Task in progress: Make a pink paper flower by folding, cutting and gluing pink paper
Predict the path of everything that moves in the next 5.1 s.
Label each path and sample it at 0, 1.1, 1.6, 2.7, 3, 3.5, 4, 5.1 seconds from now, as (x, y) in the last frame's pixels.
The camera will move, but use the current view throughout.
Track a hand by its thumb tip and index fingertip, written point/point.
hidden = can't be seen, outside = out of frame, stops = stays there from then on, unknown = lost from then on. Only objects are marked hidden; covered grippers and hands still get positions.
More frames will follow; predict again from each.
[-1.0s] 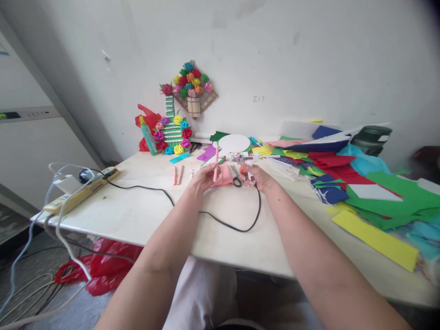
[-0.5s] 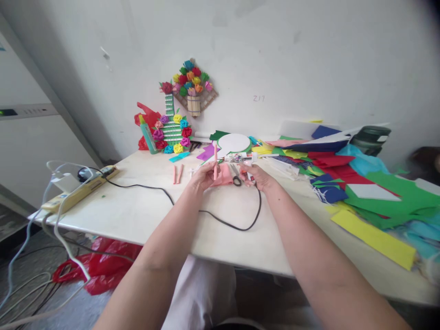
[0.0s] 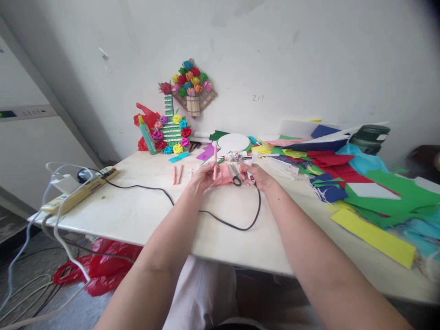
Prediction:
rolled pink paper tube: (215, 161) (217, 163) (217, 164) (215, 163) (215, 163) (215, 162) (215, 163) (219, 170)

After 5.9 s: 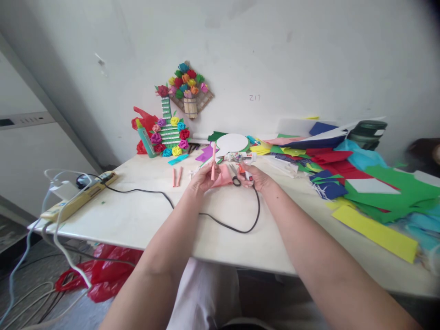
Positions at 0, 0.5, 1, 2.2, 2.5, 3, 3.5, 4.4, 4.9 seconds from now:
rolled pink paper tube: (213, 163) (213, 163) hidden (226, 175) (226, 177) (226, 176) (222, 170) (215, 160) (214, 159)
white corded hot glue gun: (246, 171) (246, 172) (246, 172) (251, 159) (252, 159) (254, 158) (255, 157) (247, 165) (244, 164)
right hand: (241, 163)/(239, 174) (239, 164)/(239, 175) (238, 164)/(239, 174) (238, 157)/(243, 159) (237, 158)/(243, 160) (239, 159)/(247, 158) (241, 157)/(248, 158) (240, 160)/(239, 168) (234, 164)/(236, 172)

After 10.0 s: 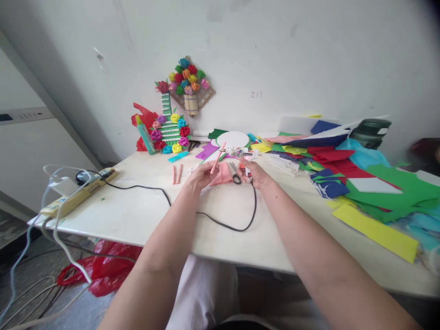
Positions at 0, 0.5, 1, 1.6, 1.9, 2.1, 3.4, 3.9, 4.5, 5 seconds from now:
white corded hot glue gun: (245, 168) (245, 170) (246, 169) (242, 171) (244, 171) (244, 170) (258, 164) (258, 165) (257, 169) (257, 169)
left hand: (214, 165)/(215, 161) (213, 164)/(214, 159) (215, 167)/(215, 163) (214, 165)/(214, 159) (214, 165)/(215, 161) (215, 166)/(216, 162) (216, 165)/(218, 165) (217, 165)/(218, 165) (219, 166)/(219, 167) (225, 168)/(221, 171)
right hand: (240, 157)/(240, 169) (240, 160)/(239, 172) (241, 158)/(240, 169) (237, 162)/(237, 172) (239, 159)/(238, 170) (238, 160)/(237, 171) (257, 171)/(259, 169) (257, 170)/(258, 168) (267, 170)/(263, 166) (257, 157)/(253, 156)

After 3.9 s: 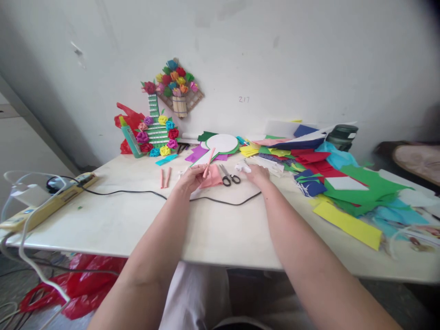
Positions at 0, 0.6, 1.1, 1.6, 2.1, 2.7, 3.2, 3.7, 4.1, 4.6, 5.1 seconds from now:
rolled pink paper tube: (209, 163) (211, 164) (215, 166) (222, 171) (223, 173) (223, 169) stops
left hand: (207, 168)/(208, 168) (209, 169)/(209, 170) (214, 171)/(211, 174) (220, 176)/(217, 179) (220, 175)/(218, 179) (219, 174)/(218, 173) (219, 174)/(216, 171) (218, 173)/(215, 172) (218, 172)/(215, 174) (215, 170)/(212, 173) (214, 171)/(215, 173)
right hand: (246, 172)/(247, 170) (255, 172)/(251, 168) (246, 160)/(242, 158) (234, 156)/(233, 161) (233, 160)/(234, 164) (237, 159)/(237, 162) (238, 158)/(238, 160) (238, 159)/(238, 160) (239, 152)/(237, 158) (230, 160)/(227, 159) (225, 164)/(224, 165)

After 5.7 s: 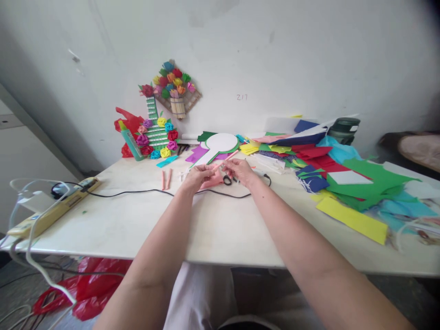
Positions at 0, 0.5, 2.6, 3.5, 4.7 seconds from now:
rolled pink paper tube: (220, 166) (218, 162) hidden (159, 177) (159, 177)
left hand: (216, 171)/(214, 172) (213, 169)/(212, 172) (169, 169)/(162, 172) (221, 182)/(210, 173) (218, 166)/(221, 166)
right hand: (224, 161)/(225, 166) (241, 150)/(241, 154) (220, 167)/(222, 169) (220, 169)/(222, 165) (223, 166)/(227, 174)

